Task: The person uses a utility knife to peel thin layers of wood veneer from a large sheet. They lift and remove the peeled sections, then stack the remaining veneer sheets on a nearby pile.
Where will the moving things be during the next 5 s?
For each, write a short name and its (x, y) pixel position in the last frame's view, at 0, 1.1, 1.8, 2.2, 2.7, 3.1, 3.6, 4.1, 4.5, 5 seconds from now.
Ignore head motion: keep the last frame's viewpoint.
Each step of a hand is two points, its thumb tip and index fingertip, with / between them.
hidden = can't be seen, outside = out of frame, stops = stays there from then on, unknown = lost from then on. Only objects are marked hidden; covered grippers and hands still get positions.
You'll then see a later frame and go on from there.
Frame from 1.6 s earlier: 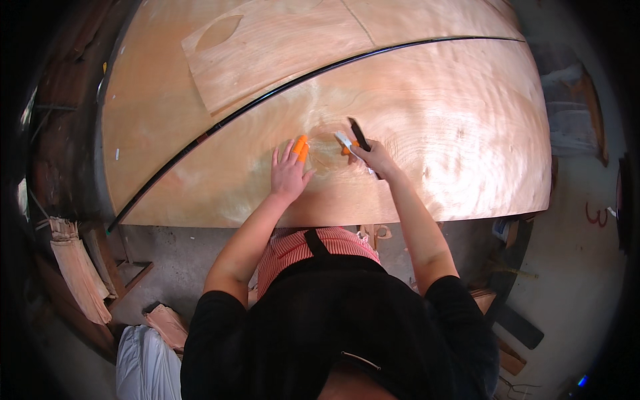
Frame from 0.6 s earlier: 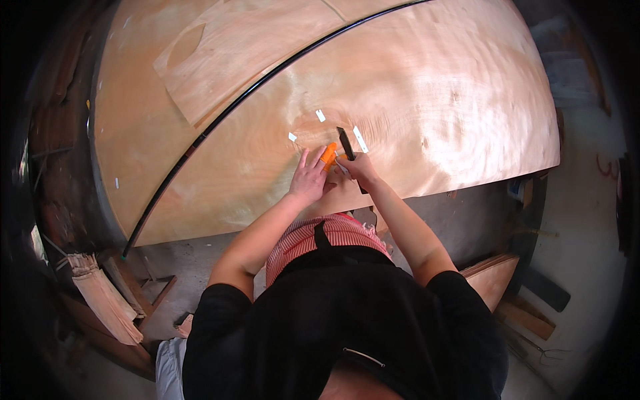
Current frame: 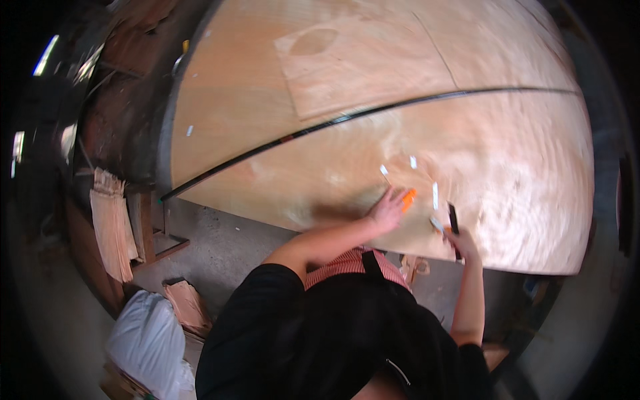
black utility knife: (454, 224) hidden (238, 229) (194, 153) (198, 152) (202, 153) (197, 210) (198, 220) (196, 217) (173, 156)
long black rod with green cap: (365, 113) (297, 133) (204, 82) (204, 82) (204, 82) (204, 82) (204, 82) (204, 82) (204, 82) (240, 55)
white tape strip: (438, 226) hidden (215, 219) (177, 140) (177, 140) (181, 141) (176, 143) (175, 145) (176, 138) (176, 138)
left hand: (399, 224)/(410, 201) (207, 172)/(200, 166) (185, 141)/(185, 125) (186, 138)/(187, 127) (179, 149)/(182, 134) (177, 158)/(185, 140) (176, 163)/(187, 145) (175, 163)/(187, 147) (177, 143)/(182, 123) (171, 103)/(174, 99)
right hand: (443, 233)/(442, 237) (327, 333)/(326, 336) (227, 232)/(229, 239) (186, 151)/(187, 155) (190, 151)/(190, 155) (194, 152)/(196, 156) (195, 203)/(194, 202) (196, 213)/(196, 211) (191, 214)/(195, 209) (176, 161)/(182, 149)

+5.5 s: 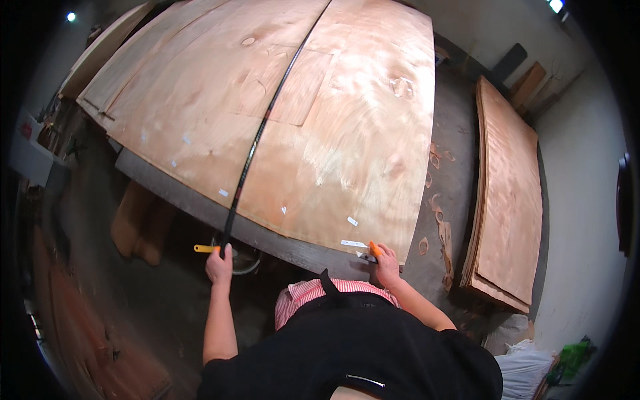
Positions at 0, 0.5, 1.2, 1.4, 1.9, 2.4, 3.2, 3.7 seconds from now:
black utility knife: (370, 258) (297, 244) (396, 221) (444, 238) (428, 265) (416, 265) (503, 301) (525, 315)
long black rod with green cap: (268, 112) (339, 140) (378, 123) (367, 270) (374, 278) (415, 289) (503, 320) (530, 327)
large veneer sheet with taped patch: (355, 130) (367, 149) (383, 137) (398, 144) (407, 151) (418, 134) (472, 190) (494, 203)
left hand: (230, 246)/(223, 251) (317, 261)/(314, 258) (350, 295)/(342, 296) (361, 296)/(355, 296) (371, 291)/(367, 294) (401, 306)/(397, 296) (422, 287)/(416, 285) (434, 265)/(425, 273)
right hand: (379, 259)/(372, 243) (310, 245)/(303, 239) (388, 231)/(381, 226) (433, 239)/(427, 239) (423, 267)/(417, 267) (406, 269)/(410, 265) (500, 298)/(501, 303) (520, 315)/(518, 316)

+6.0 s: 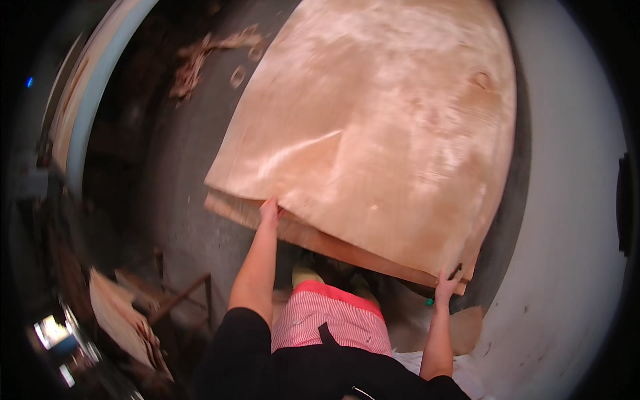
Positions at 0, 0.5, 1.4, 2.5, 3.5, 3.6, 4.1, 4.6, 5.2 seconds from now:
black utility knife: (455, 272) (459, 264) (444, 265) (424, 267) hidden hidden hidden hidden hidden
long black rod with green cap: (430, 301) (445, 290) (431, 291) hidden (479, 241) (484, 239) (492, 222) (407, 178) (427, 242)
large veneer sheet with taped patch: (380, 125) (369, 152) (359, 188) (374, 135) (395, 137) (400, 136) (414, 123) (398, 122) (398, 122)
left hand: (275, 193)/(278, 193) (281, 208)/(282, 210) (272, 219)/(278, 224) (282, 209)/(277, 222) (304, 238)/(301, 244) (316, 245)/(312, 250) (346, 237)/(334, 227) (288, 236)/(279, 225) (276, 274)/(270, 262)
right hand: (444, 270)/(445, 274) (450, 265)/(463, 265) (437, 267)/(448, 267) (423, 267)/(427, 268) (438, 341)/(440, 344) (439, 341)/(442, 344) (428, 350)/(432, 353) (392, 349)/(394, 352) (354, 375)/(352, 376)

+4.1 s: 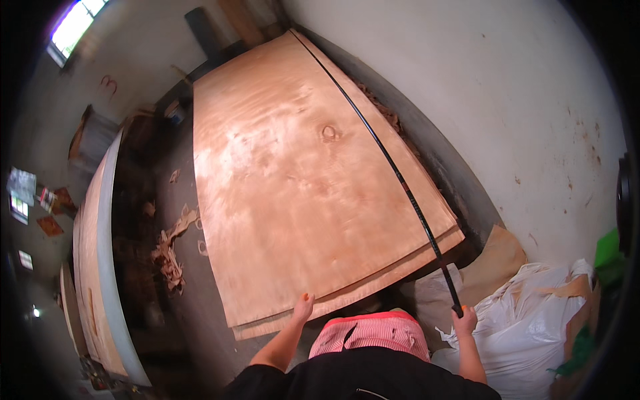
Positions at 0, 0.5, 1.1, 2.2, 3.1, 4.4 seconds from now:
long black rod with green cap: (402, 182) (314, 227) (361, 251) (364, 299) (311, 312) (301, 298)
left hand: (313, 295)/(307, 294) (280, 321)/(274, 318) (289, 347)/(285, 343) (383, 338)/(389, 344) (365, 397)/outside (328, 324)/(333, 325)
right hand: (455, 313)/(462, 312) (419, 338)/(425, 338) (417, 376)/(421, 378) outside unknown

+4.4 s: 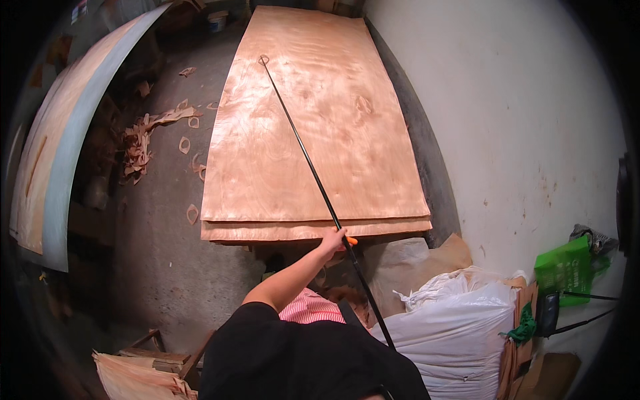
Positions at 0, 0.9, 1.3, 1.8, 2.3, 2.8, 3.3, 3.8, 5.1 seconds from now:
black utility knife: hidden hidden hidden hidden hidden hidden (133, 162) (103, 164) (67, 162)
long black rod with green cap: (326, 198) (302, 194) (330, 218) (378, 217) (386, 200) (258, 133) (142, 124) (113, 105) (80, 103)
large veneer sheet with hole: (50, 140) (50, 140) (50, 140) (50, 140) (50, 140) (50, 140) (50, 140) (50, 140) (36, 169)
left hand: (344, 229)/(346, 232) (330, 234)/(328, 234) (303, 262)/(296, 267) (256, 269)/(250, 264) (220, 281)/(216, 276) (164, 285)/(162, 281) (119, 282)/(121, 284) (81, 264)/(82, 263) unknown
right hand: (417, 394)/(422, 392) (410, 387)/(416, 387) (372, 381)/(375, 385) (388, 341)/(388, 348) (368, 296)/(367, 305) (275, 273)/(279, 283) (128, 153)/(130, 167) (102, 144)/(97, 154) (67, 158)/(66, 168)

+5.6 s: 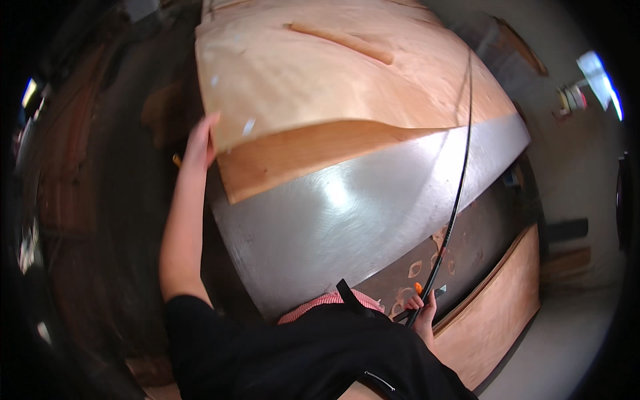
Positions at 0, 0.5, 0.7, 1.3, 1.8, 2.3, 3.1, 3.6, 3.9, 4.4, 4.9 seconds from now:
black utility knife: (422, 304) (424, 298) (423, 288) (389, 288) (407, 297) (432, 297) (478, 235) (489, 170) (487, 144) (487, 168) (496, 223)
long black rod with green cap: (458, 195) (459, 210) (454, 208) (363, 162) (400, 89) stops
large veneer sheet with hole: (335, 80) (353, 139) (346, 140) (357, 145) (357, 145) (357, 145) (400, 110) (396, 102) (404, 100) (408, 120) (412, 169)
left hand: (216, 115)/(227, 110) (308, 288)/(307, 291) (312, 300)/(304, 302) (294, 238)/(284, 231) (370, 286)/(377, 262) (354, 264)/(351, 259) (436, 176)/(444, 188) (431, 172)/(429, 175) (437, 173)/(434, 175) (426, 209)/(423, 209) (437, 258)/(438, 258)
right hand: (434, 289)/(418, 285) (432, 287)/(416, 283) (423, 281)/(408, 277) (385, 290)/(379, 286) (404, 299)/(399, 301) (429, 295)/(423, 299) (475, 235)/(472, 239) (489, 163)/(484, 166) (487, 136)/(486, 140) (486, 161)/(486, 165) (497, 212)/(497, 215)

